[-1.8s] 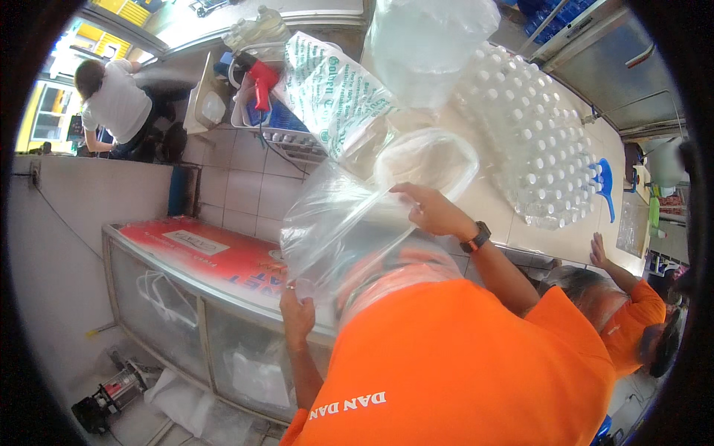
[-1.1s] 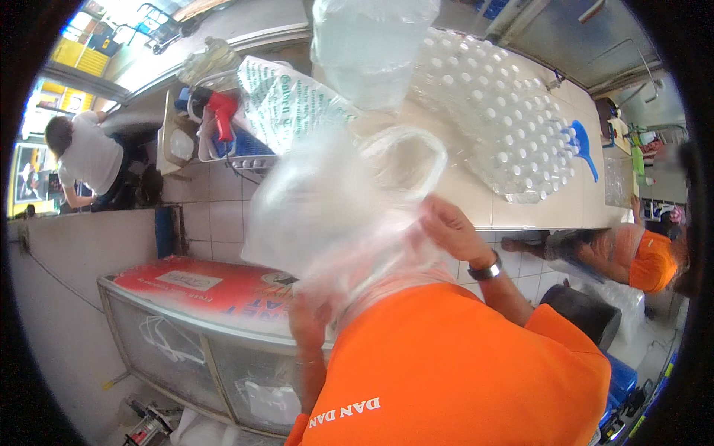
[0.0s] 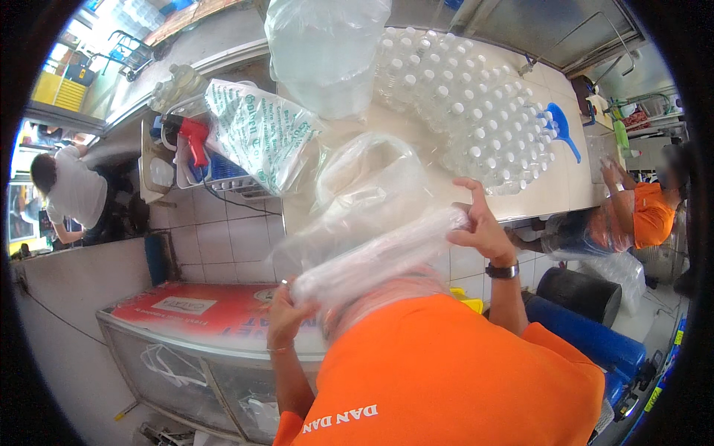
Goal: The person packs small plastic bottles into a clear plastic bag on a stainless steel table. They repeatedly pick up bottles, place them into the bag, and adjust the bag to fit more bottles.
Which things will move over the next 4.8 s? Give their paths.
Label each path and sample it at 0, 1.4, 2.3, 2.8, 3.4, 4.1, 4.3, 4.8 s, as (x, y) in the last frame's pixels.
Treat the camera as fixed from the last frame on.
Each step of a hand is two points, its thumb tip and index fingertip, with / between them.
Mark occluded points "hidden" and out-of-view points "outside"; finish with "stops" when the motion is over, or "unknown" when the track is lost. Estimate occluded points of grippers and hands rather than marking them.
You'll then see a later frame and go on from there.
clear plastic bag: (374, 254) (368, 255) (315, 259) (367, 227) (413, 192) (404, 199) (397, 202) (382, 211)
clear plastic bag with rolled rim: (368, 173) (368, 173) (366, 177) (393, 194) hidden hidden hidden hidden
left hand: (313, 301)/(304, 290) (294, 266)/(291, 246) (289, 306)/(274, 292) (322, 271)/(319, 239) (375, 218)/(382, 195) (358, 211)/(346, 200) (350, 221)/(344, 207) (325, 221)/(323, 207)
right hand: (455, 229)/(453, 211) (442, 213)/(429, 200) (405, 162)/(415, 151) (444, 208)/(449, 197) (398, 215)/(386, 207) (383, 229)/(379, 214) (372, 226)/(369, 221) (345, 232)/(341, 228)

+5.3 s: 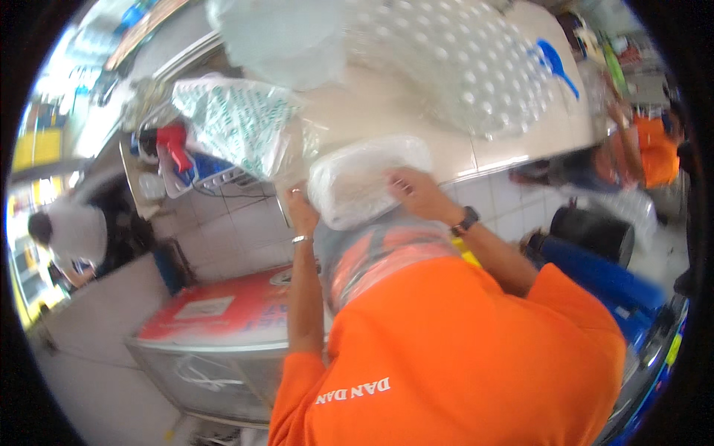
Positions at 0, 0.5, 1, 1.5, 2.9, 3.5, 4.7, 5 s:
clear plastic bag: (366, 178) (363, 172) (363, 173) (355, 170) (424, 150) stops
pair of small plastic bottles: hidden hidden hidden hidden (451, 108) (456, 107) (372, 160) (370, 169)
pair of small plastic bottles: hidden hidden hidden hidden (491, 126) (501, 129) (450, 139) (461, 144)
left hand: (304, 199)/(304, 193) (388, 176)/(389, 168) (373, 182)/(377, 157) (408, 173)/(414, 153) (404, 180)/(402, 164) (467, 126)/(455, 103) (383, 182)/(379, 161) (382, 194)/(374, 168)
right hand: (393, 190)/(389, 174) (406, 164)/(408, 144) (409, 170)/(410, 153) (402, 184)/(393, 170) (481, 158)/(483, 142) (477, 137)/(496, 121) (454, 165)/(442, 146) (465, 168)/(453, 149)

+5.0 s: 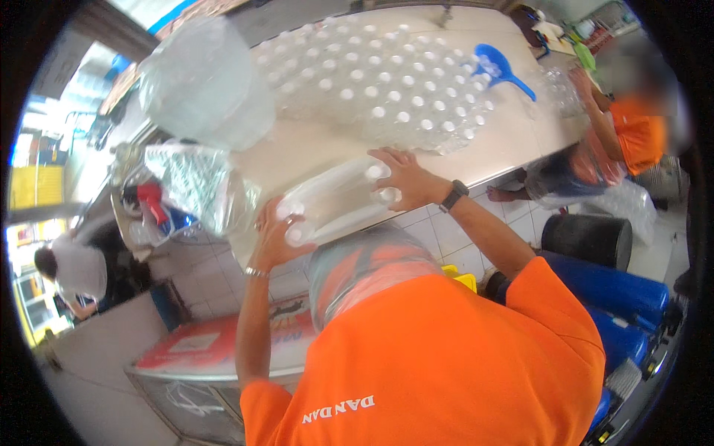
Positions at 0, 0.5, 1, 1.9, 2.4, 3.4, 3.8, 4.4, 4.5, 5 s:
pair of small plastic bottles: hidden (417, 123) (406, 129) (304, 188) (319, 211) (313, 211) stops
pair of small plastic bottles: hidden (454, 137) (464, 137) (431, 196) (361, 186) stops
small plastic bottle: hidden hidden hidden hidden hidden (335, 129) (310, 169) (342, 187) stops
small plastic bottle: hidden hidden hidden hidden hidden (443, 190) (377, 235) (348, 215) stops
left hand: (310, 242)/(301, 219) (396, 173)/(396, 167) (424, 147)/(407, 122) (322, 221)/(320, 180) (321, 235)/(328, 212) (342, 141)/(320, 121) (313, 180)/(294, 152) (315, 189)/(308, 178) (286, 202)/(282, 193) (294, 225)/(293, 225)
right hand: (394, 206)/(379, 189) (454, 167)/(465, 146) (448, 156)/(456, 132) (443, 236)/(432, 200) (381, 208)/(358, 192) (443, 200)/(448, 191) (391, 236)/(377, 239) (385, 206)/(376, 210) (410, 189)/(402, 190) (395, 178)/(401, 175)

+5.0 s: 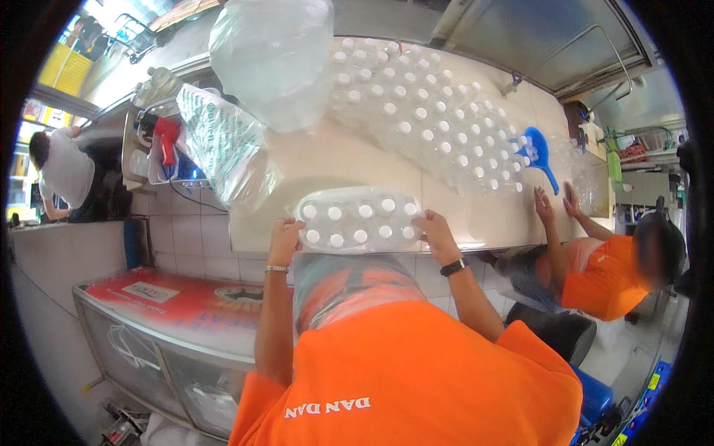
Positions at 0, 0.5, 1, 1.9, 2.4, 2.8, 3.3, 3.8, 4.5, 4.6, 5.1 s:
clear plastic bag: (357, 221) (362, 227) (360, 226) (353, 223) (366, 231) (384, 218) (343, 195) (325, 193) (338, 201) (341, 208) (342, 209)
left hand: (301, 224)/(299, 223) (280, 236)/(275, 227) (290, 228)/(287, 228) (324, 240)/(307, 225) (317, 249)/(307, 204) (324, 250)/(321, 229) (315, 214)/(307, 209) (319, 220)/(309, 216) (327, 235)/(326, 230) (325, 237)/(323, 233) (322, 235)/(320, 229)
right hand: (412, 218)/(417, 217) (443, 220)/(447, 213) (427, 230)/(424, 219) (413, 213)/(414, 185) (423, 235)/(414, 193) (353, 252)/(354, 245) (327, 207)/(335, 204) (324, 208)/(329, 203) (343, 224)/(346, 216) (345, 241)/(348, 239) (349, 216)/(359, 210)

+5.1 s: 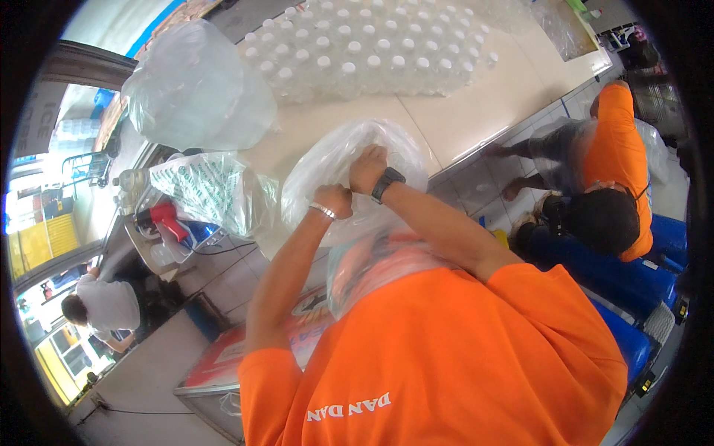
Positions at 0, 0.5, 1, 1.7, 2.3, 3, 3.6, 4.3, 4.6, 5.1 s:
clear plastic bag: (348, 176) (346, 177) (340, 178) (355, 188) (343, 174) (381, 178) stops
small plastic bottle: hidden hidden (288, 80) (312, 175) hidden hidden hidden hidden hidden hidden
left hand: (346, 209)/(341, 205) (341, 207)/(337, 203) (304, 116)/(296, 108) (300, 194)/(284, 157) (338, 201)/(332, 202) (350, 193)/(346, 176) (331, 136)/(328, 126) (289, 96)/(266, 63) (269, 85)/(255, 58) (288, 97)/(284, 76)
right hand: (358, 178)/(364, 167) (357, 188)/(356, 178) (347, 206)/(360, 199) (365, 218)/(368, 206) (363, 219)/(363, 216) (391, 219)/(384, 202) (473, 83)/(483, 60) (458, 96)/(464, 70) (456, 91)/(459, 64) (459, 94)/(463, 69)

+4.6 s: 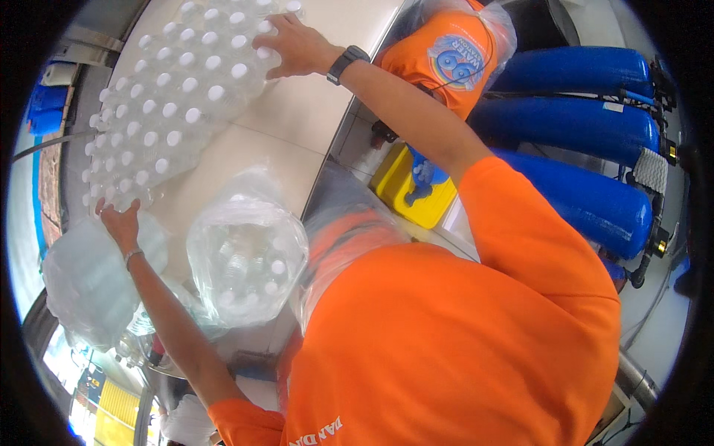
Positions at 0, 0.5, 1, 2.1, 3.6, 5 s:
pair of small plastic bottles: hidden (134, 207) (133, 205) (191, 299) (177, 291) (179, 344)
pair of small plastic bottles: (263, 42) (265, 45) (267, 52) (186, 268) (243, 236) (209, 248)
left hand: (134, 203)/(108, 196) (150, 208)/(133, 197) (155, 205)/(136, 196) (212, 304)/(197, 284) (176, 275)/(148, 270) (227, 281)/(195, 285)
right hand: (270, 73)/(253, 46) (275, 74)/(260, 48) (276, 78)/(262, 53) (220, 252)/(198, 240) (273, 236)/(262, 233) (269, 235)/(259, 229)

